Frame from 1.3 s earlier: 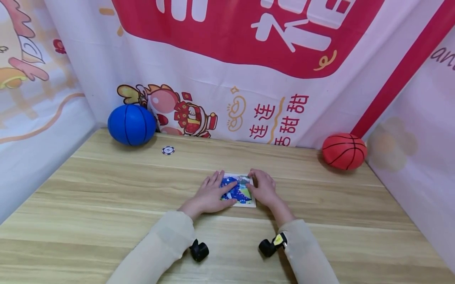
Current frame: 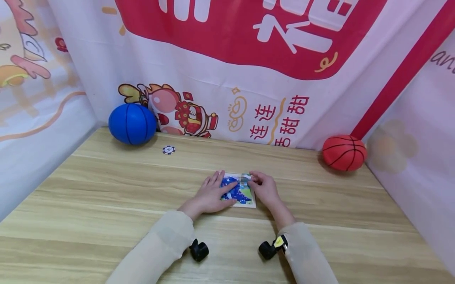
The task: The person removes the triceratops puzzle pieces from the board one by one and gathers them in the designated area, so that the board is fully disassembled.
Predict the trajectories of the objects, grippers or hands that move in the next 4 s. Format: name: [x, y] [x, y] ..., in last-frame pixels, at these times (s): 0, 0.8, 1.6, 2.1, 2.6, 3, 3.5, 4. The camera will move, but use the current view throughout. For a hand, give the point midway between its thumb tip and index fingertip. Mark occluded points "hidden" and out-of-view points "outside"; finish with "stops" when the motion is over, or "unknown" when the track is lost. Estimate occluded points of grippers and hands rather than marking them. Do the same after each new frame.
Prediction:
sky and mountain corner puzzle piece: [246, 178] [268, 166] [313, 174] [316, 182] [314, 184] stops
right hand: [246, 176] [267, 164] [310, 171] [315, 179] [314, 181] [311, 182] [312, 180] [313, 167]

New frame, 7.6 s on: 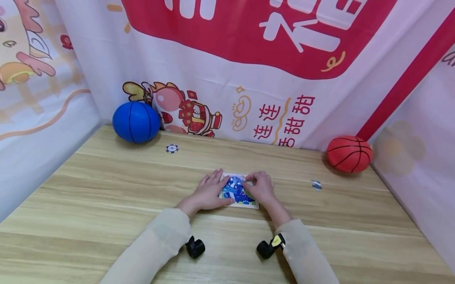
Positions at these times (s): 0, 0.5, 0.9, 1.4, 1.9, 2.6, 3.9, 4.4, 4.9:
blue dinosaur frill edge puzzle piece: [240, 181] [239, 181] [239, 181] [239, 181] [239, 181] [251, 175] [303, 182] stops
right hand: [241, 182] [241, 178] [241, 174] [237, 179] [238, 179] [250, 175] [302, 181] stops

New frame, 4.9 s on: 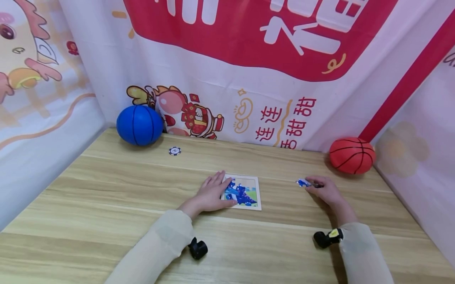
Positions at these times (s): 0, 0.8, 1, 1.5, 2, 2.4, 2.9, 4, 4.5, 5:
blue and white corner puzzle piece: [232, 181] [232, 181] [232, 181] [232, 181] [232, 181] [230, 182] [230, 182] [230, 181] [235, 176] [267, 170]
right hand: [302, 182] [291, 171] [276, 169] [241, 177] [232, 184] [230, 184] [230, 183] [230, 178] [235, 175] [266, 169]

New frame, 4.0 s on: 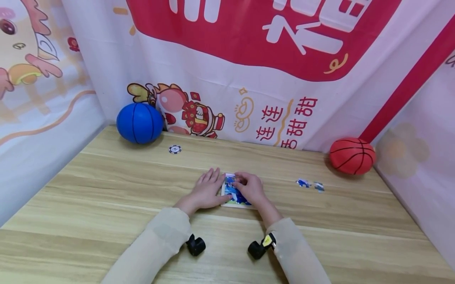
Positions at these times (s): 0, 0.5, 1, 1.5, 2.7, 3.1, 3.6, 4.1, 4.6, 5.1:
blue and white corner puzzle piece: [230, 180] [236, 175] [267, 170] [291, 173] [287, 180] stops
right hand: [230, 177] [236, 174] [266, 169] [290, 173] [287, 179] [287, 177] [278, 173] [256, 183] [249, 191] [249, 191]

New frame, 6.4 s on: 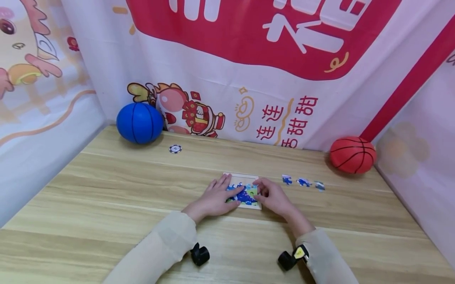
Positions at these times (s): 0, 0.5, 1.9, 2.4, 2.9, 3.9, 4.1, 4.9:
green and blue edge puzzle piece: [252, 190] [252, 189] [328, 189] [329, 199] [325, 200] stops
right hand: [250, 190] [251, 187] [327, 189] [327, 198] [323, 199] [323, 198] [323, 198] [331, 186]

